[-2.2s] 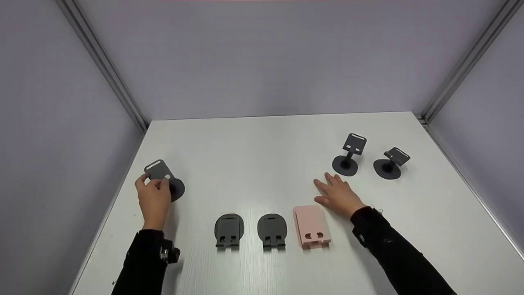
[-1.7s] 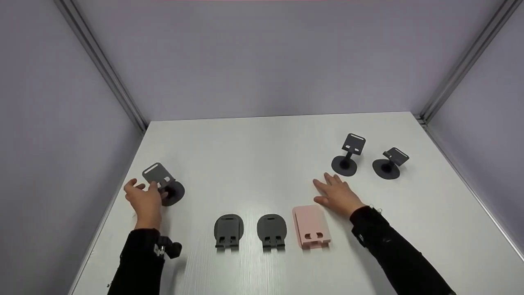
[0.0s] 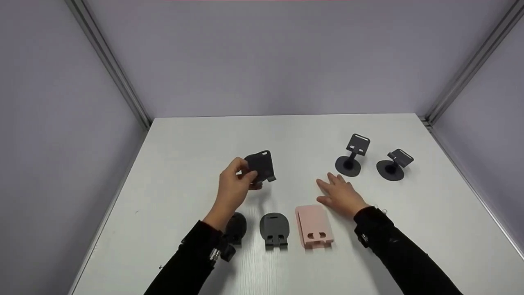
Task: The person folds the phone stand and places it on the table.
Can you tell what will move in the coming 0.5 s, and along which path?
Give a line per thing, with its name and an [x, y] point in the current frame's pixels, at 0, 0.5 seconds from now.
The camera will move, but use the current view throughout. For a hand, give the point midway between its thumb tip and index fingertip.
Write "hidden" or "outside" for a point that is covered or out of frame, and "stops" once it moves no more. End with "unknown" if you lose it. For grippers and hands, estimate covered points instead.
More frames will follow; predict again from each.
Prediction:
left hand: [252, 173] [264, 178]
right hand: [318, 189] [306, 176]

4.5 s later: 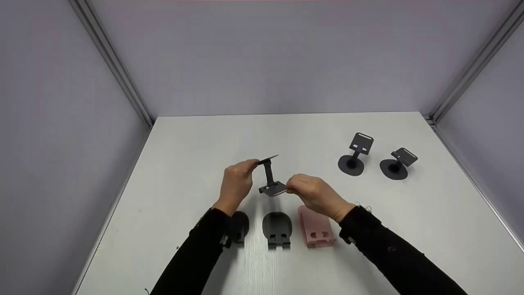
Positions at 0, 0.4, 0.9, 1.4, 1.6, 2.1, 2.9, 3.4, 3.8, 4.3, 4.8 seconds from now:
dark gray folding phone stand: [270, 176] [270, 176] [272, 178] [273, 179] [274, 180] [277, 182] [280, 184] [280, 185] [278, 185] stops
left hand: [257, 163] [258, 164] [260, 165] [261, 166] [262, 167] [265, 168] [268, 171] [267, 172] [264, 171] stops
right hand: [286, 191] [285, 190] [286, 187] [286, 185] [287, 183] [286, 180] [287, 178] [285, 177] [282, 179] [283, 191] [283, 194]

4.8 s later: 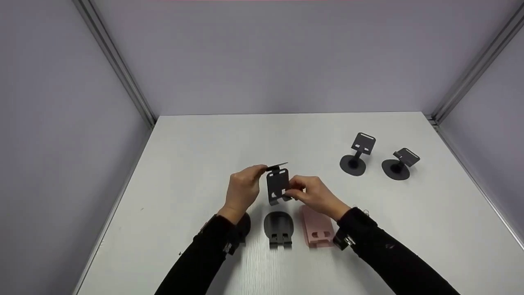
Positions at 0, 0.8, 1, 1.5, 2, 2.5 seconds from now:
left hand: [264, 169] [265, 169] [266, 170] [269, 173] [272, 176] [274, 178]

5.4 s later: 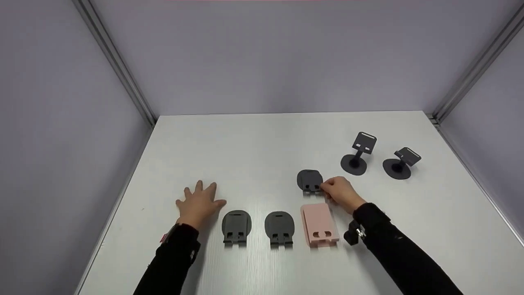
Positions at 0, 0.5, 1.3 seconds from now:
right hand: [320, 188] [348, 181] [374, 154]

